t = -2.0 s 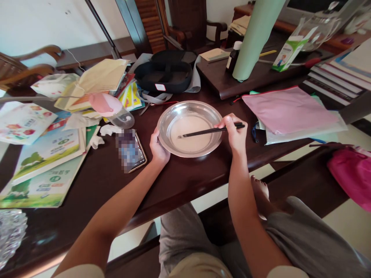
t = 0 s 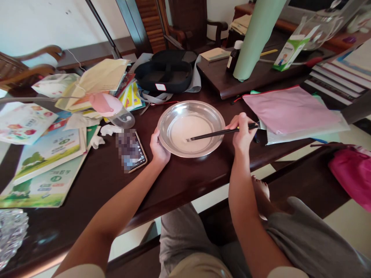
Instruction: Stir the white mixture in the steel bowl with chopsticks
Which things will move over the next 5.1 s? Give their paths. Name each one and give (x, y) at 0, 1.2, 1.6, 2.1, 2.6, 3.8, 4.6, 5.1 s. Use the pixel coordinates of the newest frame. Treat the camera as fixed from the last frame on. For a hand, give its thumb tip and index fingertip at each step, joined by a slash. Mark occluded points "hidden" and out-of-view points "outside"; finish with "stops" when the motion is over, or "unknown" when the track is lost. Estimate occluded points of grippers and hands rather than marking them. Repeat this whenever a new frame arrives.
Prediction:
black chopsticks: (222, 133) (226, 130) (225, 129) (221, 133) (215, 133) (220, 132) (224, 131) (216, 132)
right hand: (244, 111)/(230, 130) (248, 111)/(232, 129) (248, 110)/(232, 129) (242, 112)/(229, 130) (231, 114)/(223, 130) (238, 111)/(227, 129) (247, 110)/(232, 129) (232, 114)/(224, 129)

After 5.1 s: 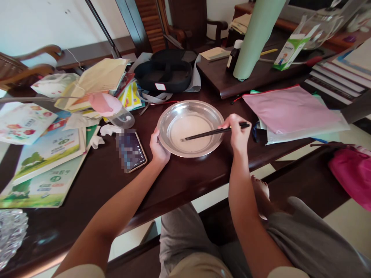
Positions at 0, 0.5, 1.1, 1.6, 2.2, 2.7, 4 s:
black chopsticks: (216, 132) (211, 128) (226, 128) (223, 132) (215, 125) (224, 125) (221, 110)
right hand: (232, 114)/(224, 129) (225, 115)/(220, 127) (246, 111)/(233, 128) (244, 111)/(230, 128) (229, 114)/(222, 125) (244, 112)/(229, 126) (228, 79)/(223, 104)

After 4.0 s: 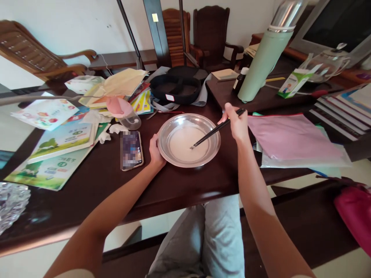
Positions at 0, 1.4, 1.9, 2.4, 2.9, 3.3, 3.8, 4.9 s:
black chopsticks: (218, 129) (210, 136) (206, 133) (211, 128) (218, 127) (221, 129) (219, 132) (215, 127)
left hand: (156, 132)/(164, 135) (113, 161)/(115, 155) unknown
right hand: (225, 103)/(221, 123) (216, 116)/(216, 129) (214, 117)/(213, 128) (219, 113)/(216, 125) (225, 109)/(222, 123) (228, 108)/(224, 123) (224, 110)/(222, 125) (221, 111)/(220, 124)

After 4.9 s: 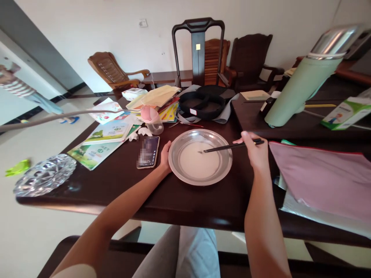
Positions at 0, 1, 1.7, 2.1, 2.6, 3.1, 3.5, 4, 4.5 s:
black chopsticks: (231, 147) (229, 155) (236, 152) (236, 151) (224, 155) (219, 152) (220, 151) (227, 152) (227, 154)
right hand: (240, 132)/(238, 145) (239, 135)/(238, 149) (243, 134)/(241, 148) (245, 133)/(242, 147) (235, 138)/(234, 150) (231, 140)/(231, 150) (230, 140)/(230, 150) (234, 138)/(234, 148) (235, 139)/(236, 150)

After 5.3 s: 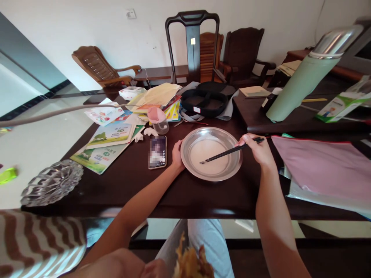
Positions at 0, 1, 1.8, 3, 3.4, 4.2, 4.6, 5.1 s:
black chopsticks: (232, 151) (238, 143) (227, 148) (241, 152) (245, 152) (246, 146) (242, 146) (249, 149)
right hand: (242, 136)/(239, 146) (248, 132)/(245, 142) (240, 138)/(238, 146) (251, 135)/(249, 147) (253, 133)/(251, 146) (254, 131)/(251, 143) (249, 135)/(248, 144) (253, 133)/(252, 145)

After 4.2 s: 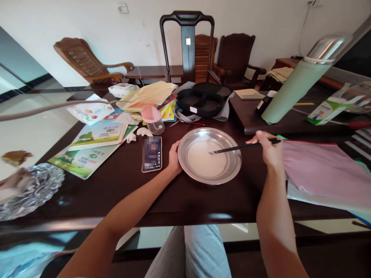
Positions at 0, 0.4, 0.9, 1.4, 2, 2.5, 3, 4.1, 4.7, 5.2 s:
black chopsticks: (245, 147) (241, 147) (248, 150) (241, 152) (235, 148) (246, 147) hidden (239, 146) (238, 154) (229, 153)
right hand: (253, 132)/(250, 144) (248, 136)/(247, 145) (252, 135)/(251, 146) (248, 137)/(247, 147) (244, 139)/(243, 147) (250, 135)/(249, 145) unknown

